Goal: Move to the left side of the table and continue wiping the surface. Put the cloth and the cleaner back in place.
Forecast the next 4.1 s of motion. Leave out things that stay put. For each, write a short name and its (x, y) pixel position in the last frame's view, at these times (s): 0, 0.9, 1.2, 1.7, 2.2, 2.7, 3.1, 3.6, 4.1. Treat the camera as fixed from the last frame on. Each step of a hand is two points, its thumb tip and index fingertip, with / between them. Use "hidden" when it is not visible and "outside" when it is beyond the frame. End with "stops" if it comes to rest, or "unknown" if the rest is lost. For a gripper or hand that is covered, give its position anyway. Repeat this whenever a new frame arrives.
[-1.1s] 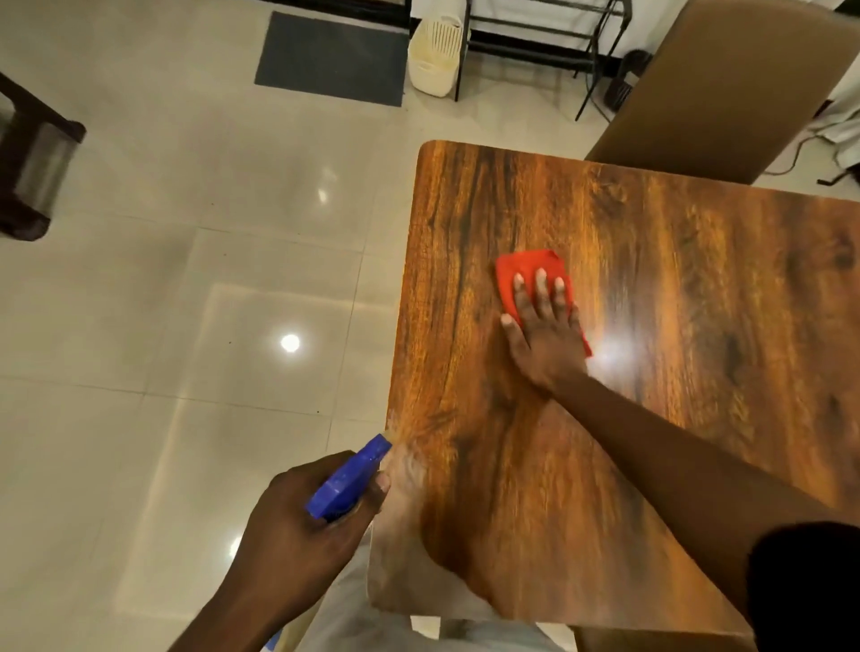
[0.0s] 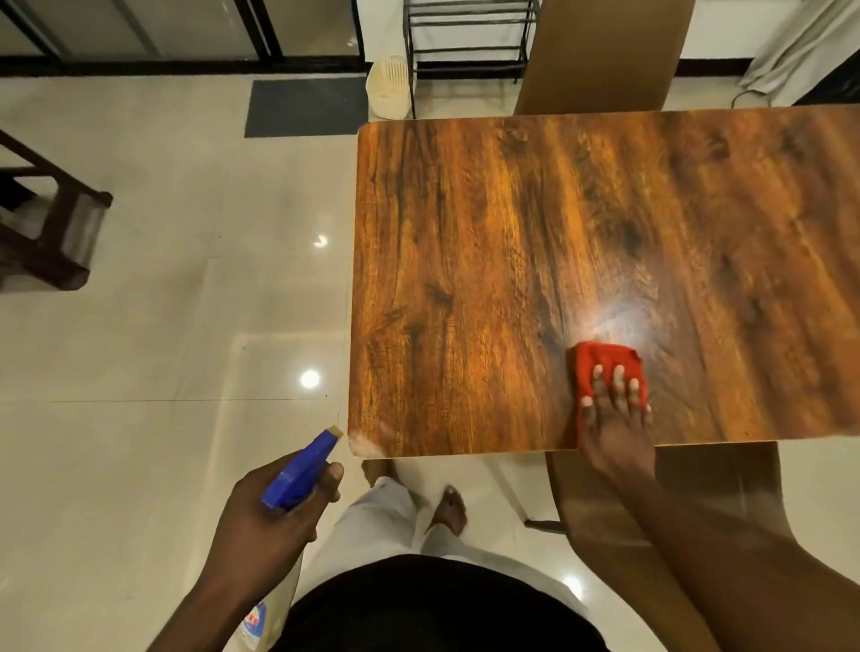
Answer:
red folded cloth: (609, 380) (288, 510) (335, 508) (474, 409) (264, 314) (160, 200) (203, 57) outside outside
spray bottle with blue trigger head: (292, 495) (187, 527) (200, 517) (232, 473) (39, 330) outside (29, 25) outside outside
left hand: (332, 465)/(334, 480) (241, 494)/(247, 516) (253, 487)/(261, 496) (281, 428)/(280, 440) (75, 275)/(95, 301) outside outside/(68, 18) outside outside
right hand: (588, 401)/(601, 371) (306, 517)/(299, 482) (362, 476)/(347, 483) (497, 392)/(493, 382) (300, 326)/(321, 305) (205, 209)/(241, 206) (233, 71)/(261, 77) outside outside

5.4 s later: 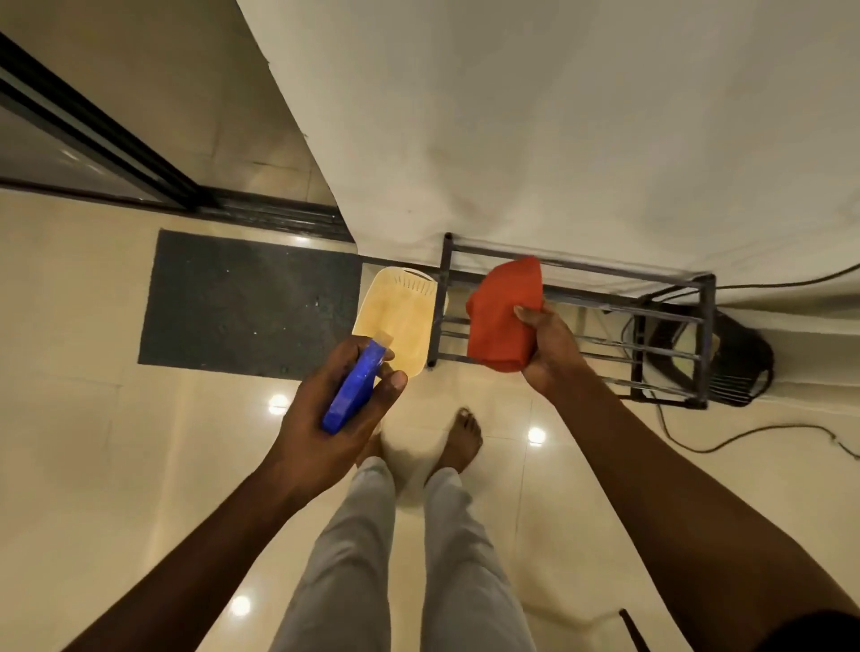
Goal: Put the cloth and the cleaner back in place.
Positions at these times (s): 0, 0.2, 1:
spray bottle with blue trigger head: (356, 394) (379, 381) (362, 348)
left hand: (401, 376)/(378, 342) (416, 372)/(396, 337) (388, 340)/(381, 336)
right hand: (511, 314)/(519, 298) (510, 316)/(518, 304) (387, 397)/(394, 363)

